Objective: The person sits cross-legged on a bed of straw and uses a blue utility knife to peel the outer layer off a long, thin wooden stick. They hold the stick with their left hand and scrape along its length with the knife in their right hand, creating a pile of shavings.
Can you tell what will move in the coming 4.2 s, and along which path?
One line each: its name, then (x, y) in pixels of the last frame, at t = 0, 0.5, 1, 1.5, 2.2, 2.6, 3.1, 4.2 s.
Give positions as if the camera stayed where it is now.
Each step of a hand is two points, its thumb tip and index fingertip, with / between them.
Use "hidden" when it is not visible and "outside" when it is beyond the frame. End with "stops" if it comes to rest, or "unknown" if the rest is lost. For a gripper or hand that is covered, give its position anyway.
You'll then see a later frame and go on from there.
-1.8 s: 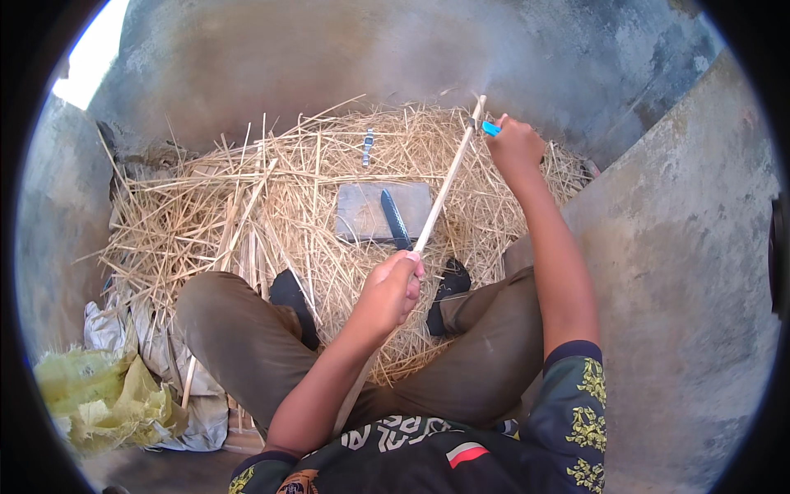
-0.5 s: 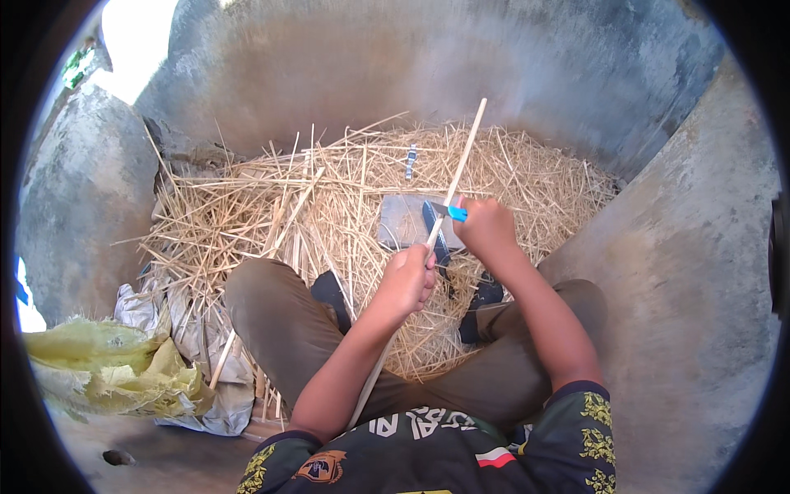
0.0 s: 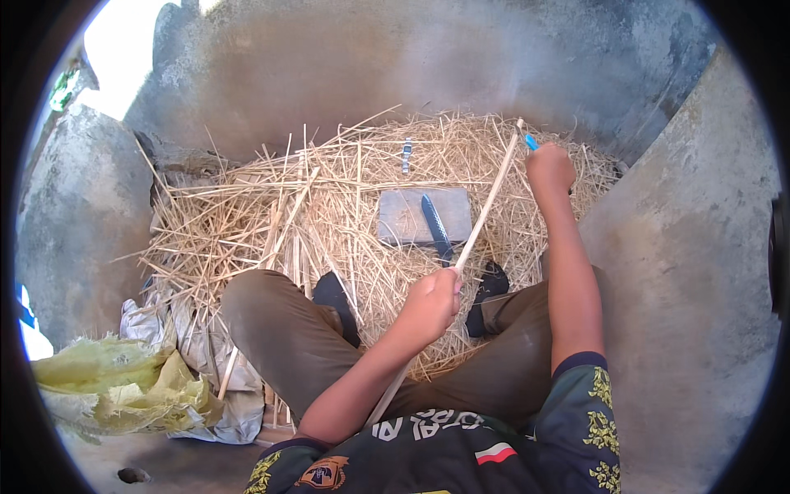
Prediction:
long thin wooden stick: (458, 268) (440, 272) (402, 248) (412, 250) (454, 269) (444, 269) (410, 252) (387, 245)
blue utility knife: (532, 143) (557, 147) (422, 234) (440, 206) (541, 124) (538, 143) (446, 199) (410, 222)
left hand: (449, 267)/(448, 288) (435, 278)/(439, 296) (394, 253)/(405, 263) (400, 255)/(410, 268) (445, 277)/(452, 295) (438, 275)/(444, 290) (406, 261)/(414, 270) (383, 252)/(393, 260)
right hand: (533, 155)/(532, 159) (544, 154)/(548, 164) (429, 236)/(433, 240) (445, 208)/(449, 213) (554, 135)/(557, 138) (526, 153)/(530, 162) (452, 196)/(453, 196) (422, 217)/(428, 216)

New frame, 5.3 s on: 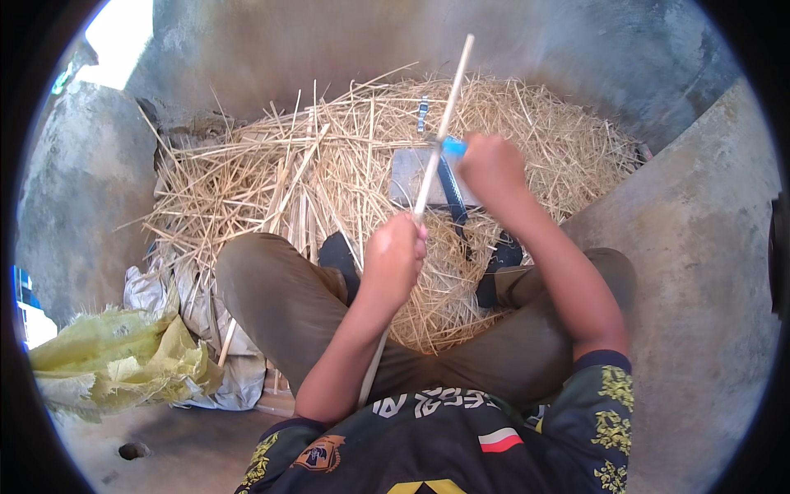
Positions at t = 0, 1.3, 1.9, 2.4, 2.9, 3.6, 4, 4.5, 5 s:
long thin wooden stick: (417, 216) (426, 214) (465, 249) (454, 224) (439, 222) (455, 231) (442, 225) (446, 236) (456, 244)
blue utility knife: (454, 147) (482, 145) (558, 106) (545, 130) (479, 183) (529, 124) (463, 208) (489, 164) (513, 139)
left hand: (412, 218)/(423, 231) (423, 215)/(426, 234) (462, 263)/(460, 277) (451, 234)/(459, 245) (435, 221)/(449, 233) (455, 239)/(450, 240) (442, 232)/(438, 232) (448, 241)/(445, 245) (463, 266)/(451, 267)
right hand: (472, 146)/(476, 151) (483, 150)/(489, 152) (558, 120)/(563, 126) (543, 132)/(541, 126) (476, 189)/(482, 182) (531, 131)/(534, 145) (471, 191)/(484, 205) (505, 171)/(508, 177) (531, 156)/(532, 157)

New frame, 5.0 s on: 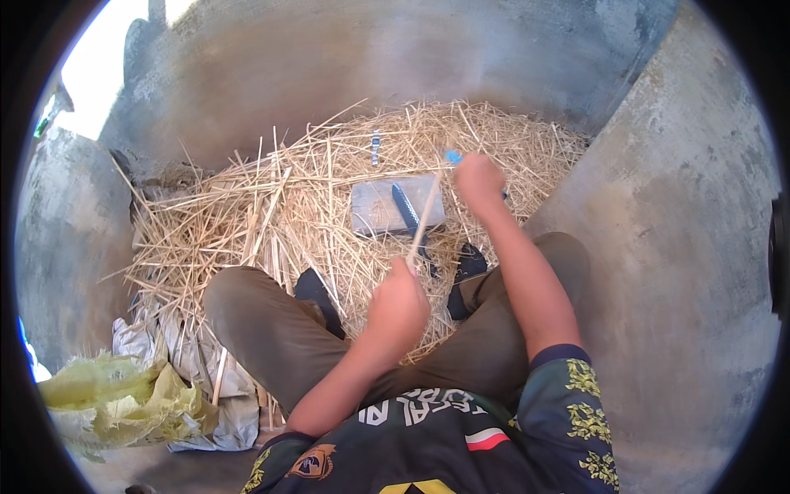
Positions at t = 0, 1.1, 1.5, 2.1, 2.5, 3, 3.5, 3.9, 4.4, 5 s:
long thin wooden stick: (411, 259) (191, 167) (208, 145) (243, 124) (284, 136) (262, 152) (267, 164) (260, 182) (250, 179) (239, 185)
blue utility knife: (454, 158) (377, 224) (385, 212) (414, 182) (395, 196) (368, 208) (345, 220) (343, 226) (370, 235) (336, 224)
left hand: (420, 278)/(411, 281) (314, 206)/(300, 210) (146, 113)/(112, 157) (202, 107)/(246, 101) (237, 82)/(268, 98) (196, 109)/(231, 118) (181, 139)/(230, 137) (162, 168)/(218, 159) (153, 176)/(203, 163) (149, 186)/(197, 168)
right hand: (473, 170)/(475, 171) (357, 242)/(360, 232) (365, 219)/(369, 206) (403, 194)/(396, 191) (385, 206)/(385, 203) (365, 224)/(367, 205) (350, 231)/(352, 242) (348, 235)/(349, 248) (362, 239)/(361, 250) (338, 231)/(342, 241)

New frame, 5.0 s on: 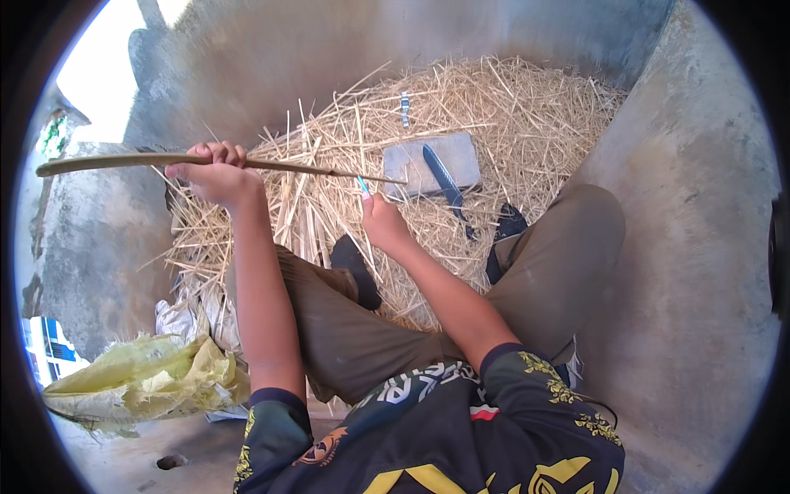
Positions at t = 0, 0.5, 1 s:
blue utility knife: (364, 189) (343, 184) (332, 184)
right hand: (367, 197)/(372, 206) (349, 196)/(358, 206) (343, 197)/(354, 207)

